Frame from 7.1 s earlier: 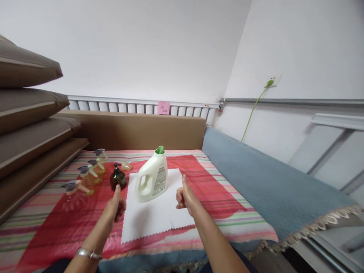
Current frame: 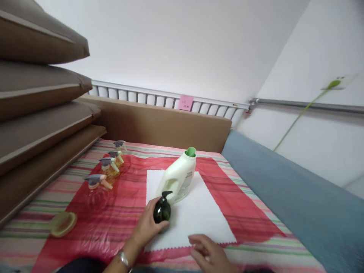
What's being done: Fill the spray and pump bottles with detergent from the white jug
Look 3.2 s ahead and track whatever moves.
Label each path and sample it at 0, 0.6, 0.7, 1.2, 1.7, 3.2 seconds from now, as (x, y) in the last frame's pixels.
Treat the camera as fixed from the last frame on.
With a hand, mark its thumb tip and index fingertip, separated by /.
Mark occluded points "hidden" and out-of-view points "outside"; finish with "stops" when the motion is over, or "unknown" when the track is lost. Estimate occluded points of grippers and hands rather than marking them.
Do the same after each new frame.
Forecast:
dark green pump bottle: (162, 212) (177, 221) (177, 221) (178, 226) (177, 223) (164, 225)
black pump top with tube: (166, 196) (179, 202) (179, 201) (176, 205) (172, 204) (152, 206)
left hand: (165, 221)/(162, 198) (181, 226)/(174, 206) (182, 225)/(173, 205) (179, 224)/(176, 201) (180, 216)/(177, 203) (161, 207)/(159, 198)

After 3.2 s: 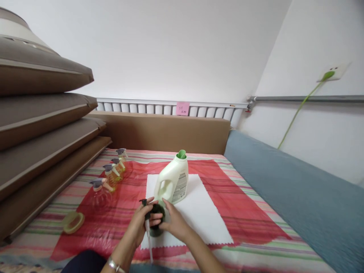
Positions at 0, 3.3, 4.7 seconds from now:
dark green pump bottle: (156, 221) (158, 219) (156, 210)
black pump top with tube: (145, 204) (152, 207) (152, 197)
white detergent jug: (173, 180) (173, 180) (210, 208)
left hand: (153, 205)/(152, 198) (157, 210)/(155, 208) (158, 201)/(155, 197)
right hand: (161, 225)/(162, 199) (248, 201)/(247, 202) (208, 197)/(217, 206)

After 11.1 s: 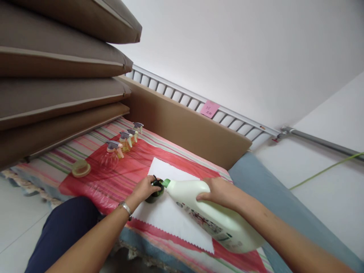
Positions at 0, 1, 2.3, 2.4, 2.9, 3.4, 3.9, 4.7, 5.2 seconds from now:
right hand: (198, 198)/(204, 189) (198, 197)/(203, 189) (198, 197)/(203, 188) (198, 198)/(203, 188) (198, 198)/(203, 189) (198, 197)/(203, 188) (198, 197)/(202, 188) (198, 197)/(202, 188) (199, 204)/(202, 197)

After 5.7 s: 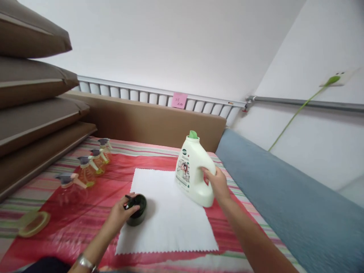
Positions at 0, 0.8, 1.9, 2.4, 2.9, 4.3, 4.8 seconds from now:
dark green pump bottle: (136, 212) (137, 209) (137, 209) (137, 210) (137, 209) (157, 225) (158, 225)
black pump top with tube: (129, 202) (120, 197) (135, 189) (134, 192) (138, 188) (171, 192) (171, 197)
white detergent jug: (194, 171) (185, 163) stops
left hand: (139, 205)/(137, 195) (130, 197)/(126, 190) (144, 185)/(146, 186) (142, 207)/(136, 189) (142, 216)/(134, 192) (161, 243)/(156, 193) (161, 246)/(157, 196)
right hand: (204, 168)/(205, 171) (192, 168)/(198, 165) (206, 239)/(202, 234) (169, 221)/(165, 216) (139, 197)/(137, 188) (164, 209)/(166, 187) (164, 216)/(168, 197)

